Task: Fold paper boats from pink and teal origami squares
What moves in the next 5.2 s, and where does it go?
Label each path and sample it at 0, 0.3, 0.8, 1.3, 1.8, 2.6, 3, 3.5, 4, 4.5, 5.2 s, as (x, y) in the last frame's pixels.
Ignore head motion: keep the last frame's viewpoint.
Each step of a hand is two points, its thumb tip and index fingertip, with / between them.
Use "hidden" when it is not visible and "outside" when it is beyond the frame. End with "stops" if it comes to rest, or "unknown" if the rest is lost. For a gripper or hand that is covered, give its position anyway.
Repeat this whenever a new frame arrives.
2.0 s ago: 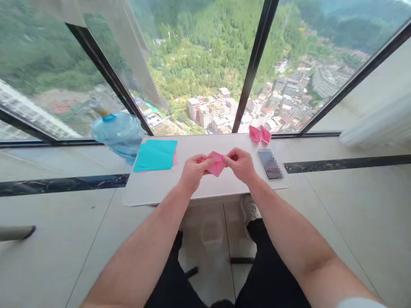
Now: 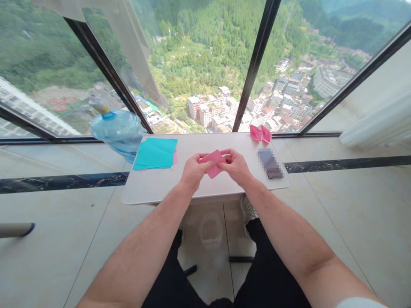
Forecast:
left hand: (217, 161)/(211, 156) (216, 162)/(210, 157) (216, 158)/(212, 158) (213, 158)/(208, 161) (213, 155)/(204, 161) (214, 161)/(208, 155) (206, 161)/(208, 158) (212, 159)/(209, 163) (213, 162)/(211, 162) (213, 161)/(210, 162) (213, 163)/(214, 165)
right hand: (217, 164)/(218, 156) (216, 165)/(217, 157) (219, 160)/(221, 155) (224, 157)/(223, 161) (222, 155)/(228, 160) (217, 162)/(220, 156) (223, 163)/(218, 158) (222, 157)/(224, 162) (221, 159)/(220, 162) (220, 161)/(222, 165) (219, 164)/(225, 167)

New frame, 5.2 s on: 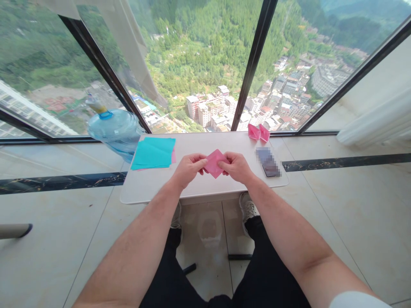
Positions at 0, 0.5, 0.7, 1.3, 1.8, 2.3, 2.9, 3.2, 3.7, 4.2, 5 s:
left hand: (211, 162)/(212, 164) (210, 158)/(209, 158) (207, 161)/(210, 157) (205, 161)/(207, 160) (216, 164)/(213, 163) (213, 161)/(211, 165) (211, 166)/(213, 167) (210, 167)/(209, 169) (211, 168)/(211, 171) (222, 169)/(220, 159) (217, 172)/(221, 160)
right hand: (217, 163)/(223, 166) (220, 161)/(216, 160) (222, 161)/(216, 157) (225, 164)/(220, 160) (214, 164)/(216, 163) (215, 161)/(216, 164) (222, 161)/(220, 165) (220, 164)/(221, 164) (222, 160)/(224, 165) (214, 166)/(214, 157) (220, 165)/(215, 161)

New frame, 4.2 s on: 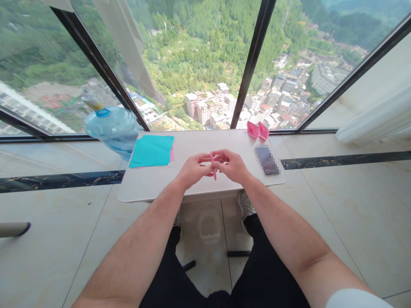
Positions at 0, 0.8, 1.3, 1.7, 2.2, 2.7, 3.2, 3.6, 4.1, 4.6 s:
pink folded origami paper: (213, 165) (215, 162) (213, 161) (212, 160) stops
left hand: (221, 167)/(218, 157) (215, 170)/(219, 158) (211, 163)/(214, 159) (209, 163)/(208, 161) (210, 159)/(205, 160) (212, 158)/(209, 150) (214, 162)/(212, 151) (214, 164)/(215, 153) (214, 164)/(212, 151) (216, 160)/(210, 151)
right hand: (212, 164)/(212, 155) (218, 163)/(213, 159) (217, 161)/(212, 160) (215, 162)/(213, 161) (217, 160)/(216, 160) (220, 158)/(218, 158) (213, 159)/(217, 156) (216, 155)/(217, 156) (217, 158)/(214, 155) (214, 159)/(216, 151)

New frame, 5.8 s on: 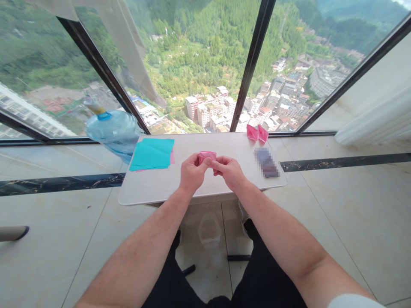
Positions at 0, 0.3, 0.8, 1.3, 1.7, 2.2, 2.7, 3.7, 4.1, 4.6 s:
pink folded origami paper: (209, 158) (211, 158) (211, 162) (213, 166) (213, 165) (211, 166) (211, 167) (210, 170) stops
left hand: (211, 158)/(209, 161) (215, 159)/(211, 154) (213, 167)/(214, 157) (213, 171)/(213, 159) (211, 169)/(210, 158) (209, 171)/(207, 160) (212, 169)/(208, 162) (208, 168)/(207, 170) (209, 168)/(208, 170) (212, 169)/(208, 170)
right hand: (210, 162)/(212, 165) (215, 159)/(217, 154) (215, 159)/(219, 163) (217, 158)/(217, 158) (217, 165)/(215, 161) (215, 171)/(216, 166) (213, 168)/(214, 167) (214, 168)/(217, 173) (213, 167)/(214, 169) (211, 166)/(211, 167)

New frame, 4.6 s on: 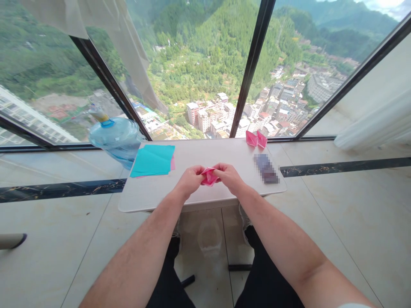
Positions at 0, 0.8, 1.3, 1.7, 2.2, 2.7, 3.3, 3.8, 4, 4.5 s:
left hand: (212, 175)/(208, 177) (208, 174)/(206, 177) (206, 174)/(207, 176) (207, 178)/(207, 177) (205, 181)/(206, 180) (207, 179)/(206, 181) (205, 180)/(204, 175) (205, 173)/(210, 171) stops
right hand: (211, 173)/(211, 173) (211, 172)/(214, 175) (212, 174)/(215, 175) (214, 176)/(214, 176) (213, 184)/(212, 179) (213, 178)/(216, 178) (213, 176)/(207, 179) (216, 173)/(214, 175) stops

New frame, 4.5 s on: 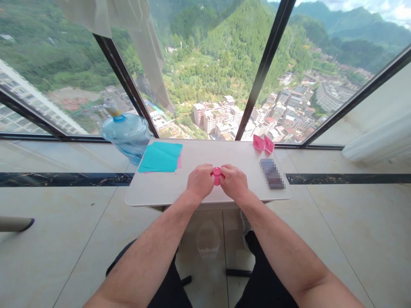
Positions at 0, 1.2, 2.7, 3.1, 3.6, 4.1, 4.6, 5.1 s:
pink folded origami paper: (217, 175) (218, 175) (219, 174) (219, 176) (218, 177) (216, 177) (213, 176) (210, 166)
left hand: (211, 174)/(214, 177) (216, 174)/(221, 167) (214, 176)/(215, 178) (216, 173)/(215, 180) (215, 170)/(215, 179) (213, 177)/(215, 180) (208, 175)/(213, 174) (206, 168)/(205, 161)

